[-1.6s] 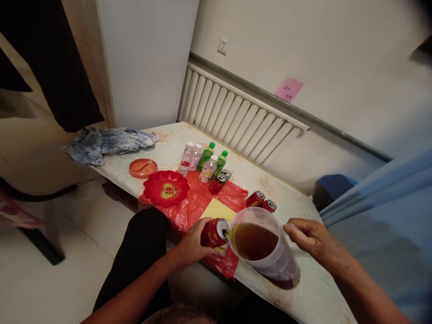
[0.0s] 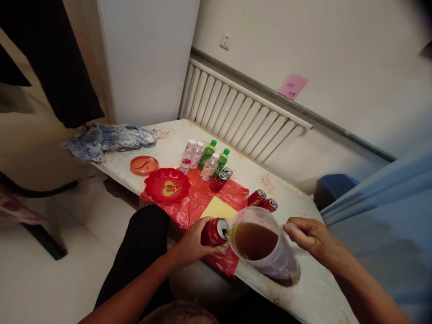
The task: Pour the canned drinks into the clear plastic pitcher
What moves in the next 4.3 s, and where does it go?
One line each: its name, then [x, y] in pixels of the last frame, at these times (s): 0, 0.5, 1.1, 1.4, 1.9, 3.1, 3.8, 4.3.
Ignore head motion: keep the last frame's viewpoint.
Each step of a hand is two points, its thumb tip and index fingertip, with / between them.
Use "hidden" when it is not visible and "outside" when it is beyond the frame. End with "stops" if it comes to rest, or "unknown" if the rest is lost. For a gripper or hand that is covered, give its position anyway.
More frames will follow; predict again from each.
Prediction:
clear plastic pitcher: [264, 246] [263, 246] [263, 245] [261, 244] [252, 237] [207, 177] stops
red drink can: [215, 232] [216, 232] [215, 232] [214, 231] [210, 228] [197, 211] [223, 216] [241, 236]
left hand: [216, 249]/[216, 220] [215, 249]/[216, 220] [215, 249]/[215, 220] [211, 249]/[215, 220] [207, 244]/[211, 215] [195, 224]/[196, 201] [226, 226]/[225, 206] [241, 245]/[243, 225]
right hand: [282, 226]/[300, 239] [280, 226]/[299, 240] [280, 226]/[298, 238] [277, 224]/[297, 237] [271, 220]/[287, 233] [227, 176]/[225, 184] [232, 226]/[229, 210] [237, 247]/[239, 226]

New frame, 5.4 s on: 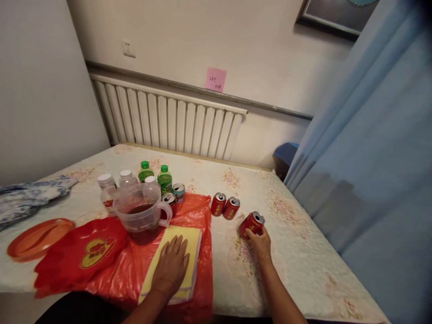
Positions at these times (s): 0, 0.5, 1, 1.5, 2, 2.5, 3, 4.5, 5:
red drink can: [251, 226] [247, 214] [244, 212] stops
right hand: [248, 228]/[253, 224] [243, 217]/[249, 211] [239, 216]/[247, 209] [239, 218]/[245, 211] [239, 218]/[245, 211] [239, 218]/[246, 211] [239, 218]/[245, 211] [239, 227]/[235, 222] [231, 229]/[225, 220]

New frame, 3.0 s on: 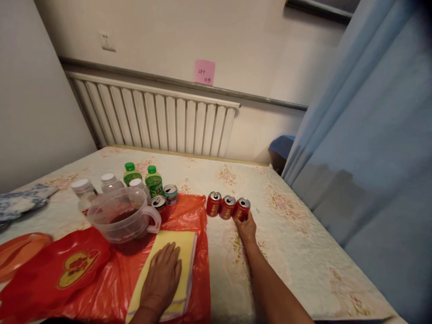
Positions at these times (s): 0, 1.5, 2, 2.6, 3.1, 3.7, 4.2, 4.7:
red drink can with a black top band: [159, 208] [159, 208] [159, 208] [159, 208] [159, 208] [167, 205] [185, 231] [175, 284]
left hand: [178, 261]/[180, 248] [178, 261]/[179, 249] [178, 261]/[180, 249] [175, 263]/[179, 250] [174, 265]/[179, 251] [174, 265]/[179, 251] [175, 265]/[171, 243] outside/[173, 270]
right hand: [236, 217]/[242, 209] [236, 227]/[232, 222] [228, 229]/[221, 221] [216, 230]/[210, 222] [160, 212]/[160, 195] [159, 210]/[164, 195] [181, 236]/[191, 210] [174, 307]/[175, 259]

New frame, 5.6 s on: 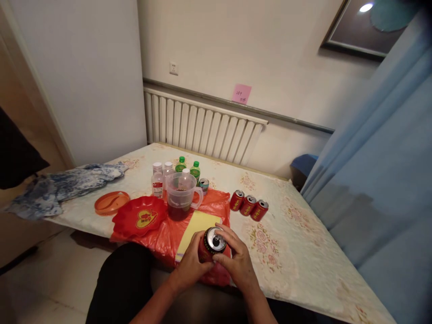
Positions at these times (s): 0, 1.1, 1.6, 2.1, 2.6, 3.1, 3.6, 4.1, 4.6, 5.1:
clear plastic pitcher: [181, 196] [181, 196] [180, 197] [182, 193] [211, 198] [233, 229] [236, 240] stops
red drink can with a black top band: [211, 246] [195, 243] [183, 246] [180, 249] [185, 239] [198, 231] [201, 234] stops
left hand: [212, 261]/[210, 233] [195, 257]/[194, 228] [181, 258]/[180, 232] [177, 262]/[177, 235] [185, 253]/[182, 227] [199, 243]/[194, 222] [201, 246]/[197, 224] stops
right hand: [214, 255]/[214, 233] [203, 219]/[203, 211] [195, 188]/[194, 199] [199, 182]/[201, 193] [230, 182]/[235, 197] [248, 203]/[260, 221] [246, 215]/[259, 227] [242, 217]/[255, 229] [239, 218]/[254, 227] [238, 218]/[251, 227]

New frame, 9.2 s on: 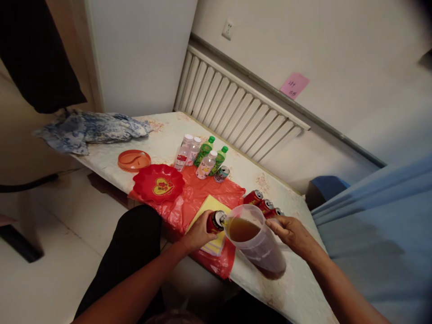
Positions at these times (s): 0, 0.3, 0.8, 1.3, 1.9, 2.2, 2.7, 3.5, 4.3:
clear plastic pitcher: [257, 240] [256, 241] [256, 240] [256, 240] [252, 242] [252, 240] [241, 200] [204, 174] [207, 174]
red drink can with a black top band: [216, 222] [216, 222] [216, 222] [216, 222] [216, 221] [215, 222] [204, 222] [191, 223] [222, 225]
left hand: [216, 234]/[216, 213] [216, 235]/[216, 212] [216, 235]/[216, 213] [215, 235]/[217, 213] [215, 235]/[216, 213] [214, 234]/[216, 212] [203, 237]/[204, 211] [190, 237]/[191, 211] [223, 238]/[222, 215]
right hand: [266, 221]/[279, 234] [265, 221]/[279, 233] [266, 221]/[278, 233] [266, 221]/[278, 233] [268, 227]/[280, 240] [274, 224]/[284, 240] [270, 192]/[273, 207] [224, 174]/[223, 184] [221, 237]/[226, 215]

